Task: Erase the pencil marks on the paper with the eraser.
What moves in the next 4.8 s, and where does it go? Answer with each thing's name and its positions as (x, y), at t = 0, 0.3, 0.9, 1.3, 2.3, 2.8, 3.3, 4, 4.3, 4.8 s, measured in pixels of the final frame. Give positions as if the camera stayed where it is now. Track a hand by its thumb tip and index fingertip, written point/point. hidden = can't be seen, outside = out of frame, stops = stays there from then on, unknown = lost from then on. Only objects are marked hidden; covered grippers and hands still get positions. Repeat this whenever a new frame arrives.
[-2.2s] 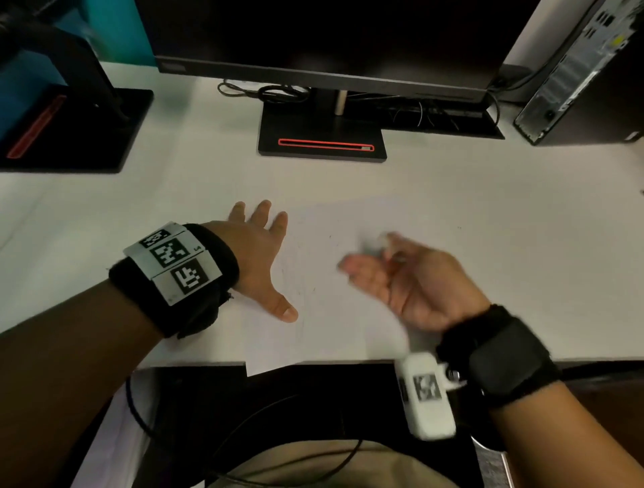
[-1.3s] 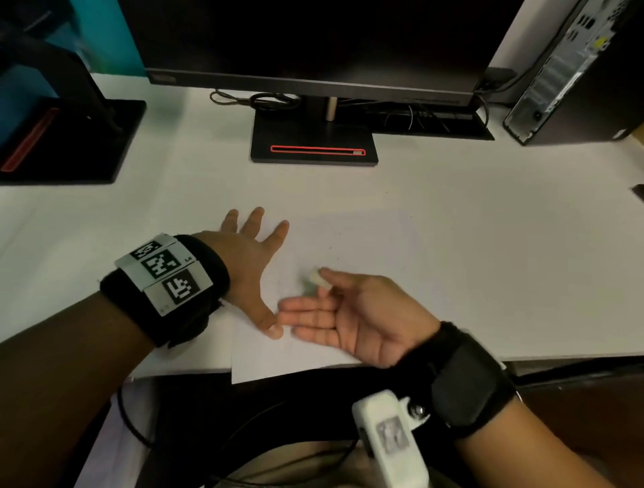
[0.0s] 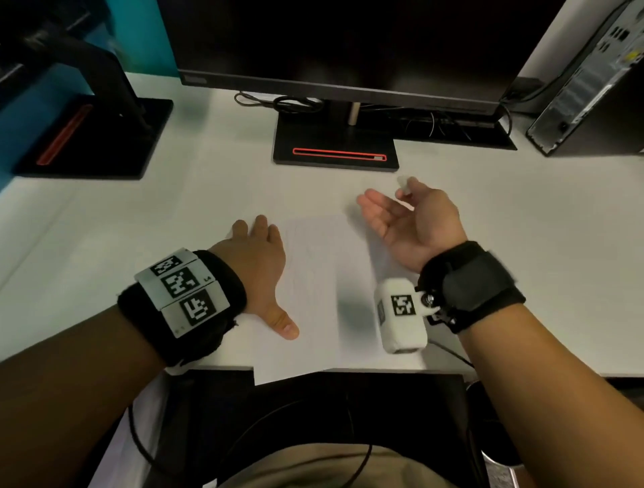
small white eraser: (404, 185) (317, 211) (328, 250) (331, 246) hidden hidden hidden hidden hidden (433, 242)
left hand: (294, 337)/(270, 225) (295, 339)/(270, 227) (294, 339)/(292, 230) stops
right hand: (403, 188)/(396, 198) (321, 206)/(304, 225) (326, 247)/(342, 261) (335, 240)/(352, 250) (353, 264)/(384, 272) (358, 298)/(394, 301) (380, 292)/(415, 299) (403, 290)/(439, 297) (429, 282)/(464, 290) (429, 239)/(421, 253)

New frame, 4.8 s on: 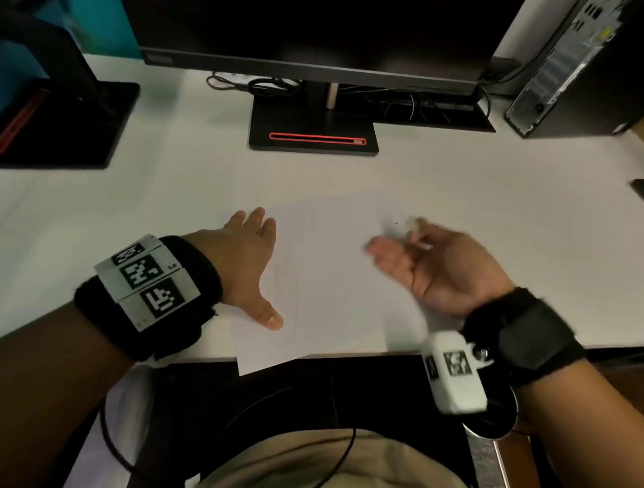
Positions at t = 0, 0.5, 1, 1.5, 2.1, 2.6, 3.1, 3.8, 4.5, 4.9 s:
small white eraser: (413, 224) (377, 211) (380, 243) (409, 188) hidden hidden hidden (287, 233) (268, 245) (274, 215)
left hand: (279, 330)/(267, 218) (283, 339)/(277, 224) (255, 343)/(255, 225) (255, 342)/(255, 225) (274, 334)/(262, 224) (275, 329)/(242, 222) stops
right hand: (408, 222)/(401, 236) (378, 209)/(374, 224) (378, 239)/(380, 258) (405, 189)/(397, 198) (313, 248)/(331, 268) (289, 260)/(310, 272) (285, 247)/(306, 261) (286, 234)/(307, 241) (273, 237)/(291, 246) (275, 218)/(290, 226)

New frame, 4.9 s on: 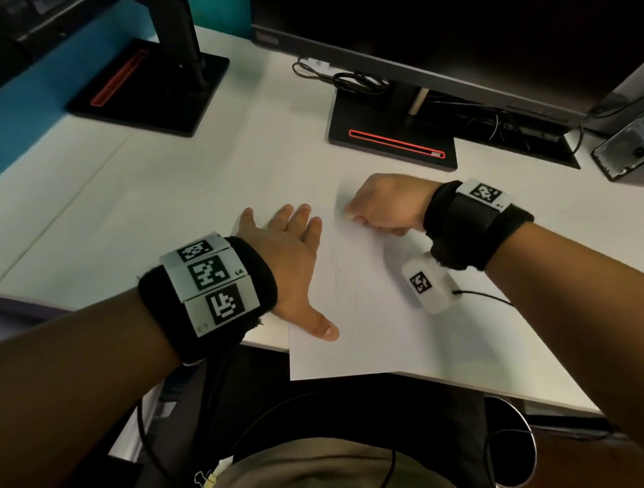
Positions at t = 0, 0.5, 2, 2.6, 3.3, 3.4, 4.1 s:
small white eraser: (347, 214) (336, 221) hidden hidden (336, 252) hidden hidden
right hand: (347, 217)/(363, 229) (340, 223)/(357, 230) (321, 237)/(350, 256) (321, 245)/(352, 263) (333, 244)/(366, 258) (326, 257)/(357, 275) (341, 262)/(374, 274)

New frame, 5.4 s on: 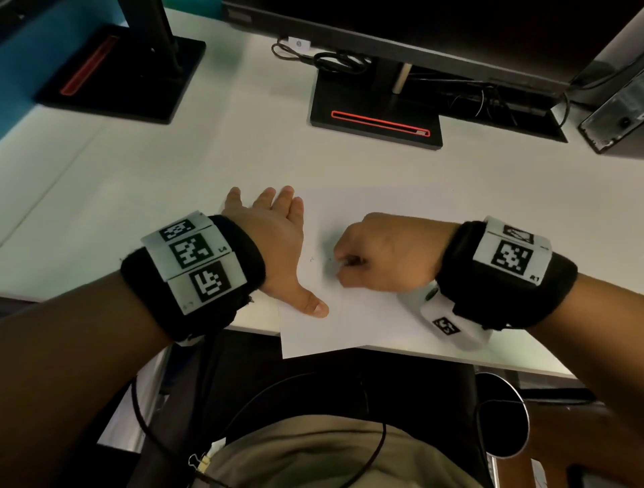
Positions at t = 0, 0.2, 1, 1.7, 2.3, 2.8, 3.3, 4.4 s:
white paper sheet: (372, 264) (372, 264) (379, 245) stops
left hand: (327, 309)/(294, 198) (327, 309)/(294, 198) (337, 302)/(336, 222) (331, 315)/(335, 222) (332, 318)/(334, 223) (333, 315)/(322, 210) (332, 315)/(323, 210) (315, 211)/(313, 159)
right hand: (338, 271)/(372, 272) (348, 256)/(381, 259) (360, 244)/(394, 246) (350, 278)/(381, 279) (339, 276)/(368, 280) (336, 246)/(368, 249) (338, 254)/(373, 258) (469, 224)/(486, 245)

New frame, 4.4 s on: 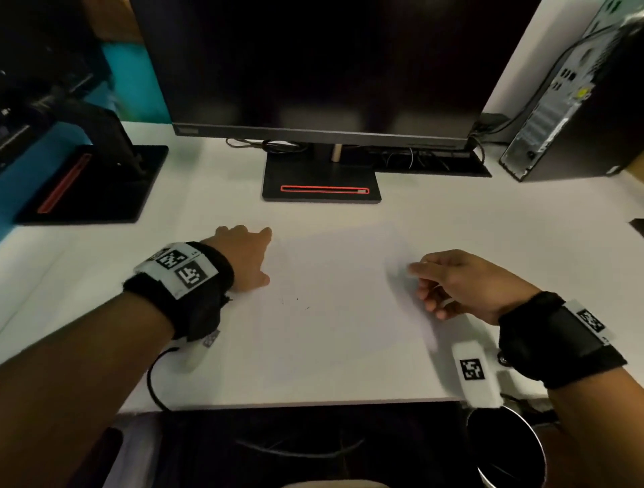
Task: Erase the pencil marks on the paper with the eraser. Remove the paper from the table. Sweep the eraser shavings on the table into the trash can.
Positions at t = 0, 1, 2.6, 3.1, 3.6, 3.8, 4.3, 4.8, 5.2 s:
white paper sheet: (338, 300) (405, 186) (173, 220) (111, 283) (145, 272) stops
small white eraser: hidden (497, 170) (201, 231) (148, 264) stops
left hand: (272, 277)/(267, 230) (320, 143)/(318, 127) (79, 246)/(73, 235) (63, 280)/(12, 261) unknown
right hand: (408, 267)/(424, 284) (497, 168)/(482, 169) (194, 232)/(205, 242) (148, 230)/(171, 238) unknown

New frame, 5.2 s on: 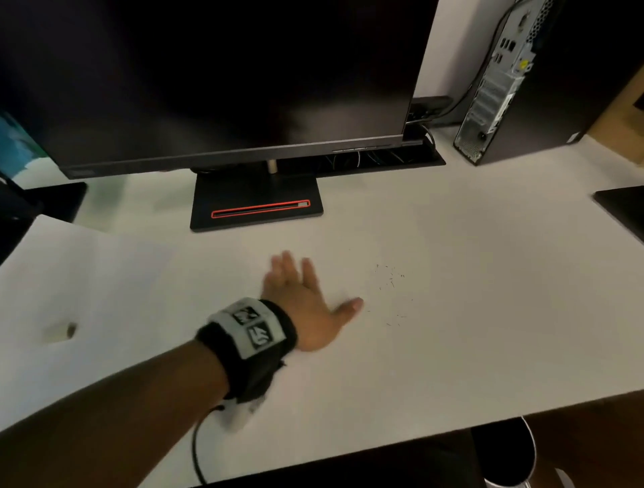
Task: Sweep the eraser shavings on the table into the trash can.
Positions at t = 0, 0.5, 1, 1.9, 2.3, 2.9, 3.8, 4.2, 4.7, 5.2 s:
dark eraser shavings: (392, 293) (392, 293) (392, 293) (392, 293) hidden hidden (449, 333) stops

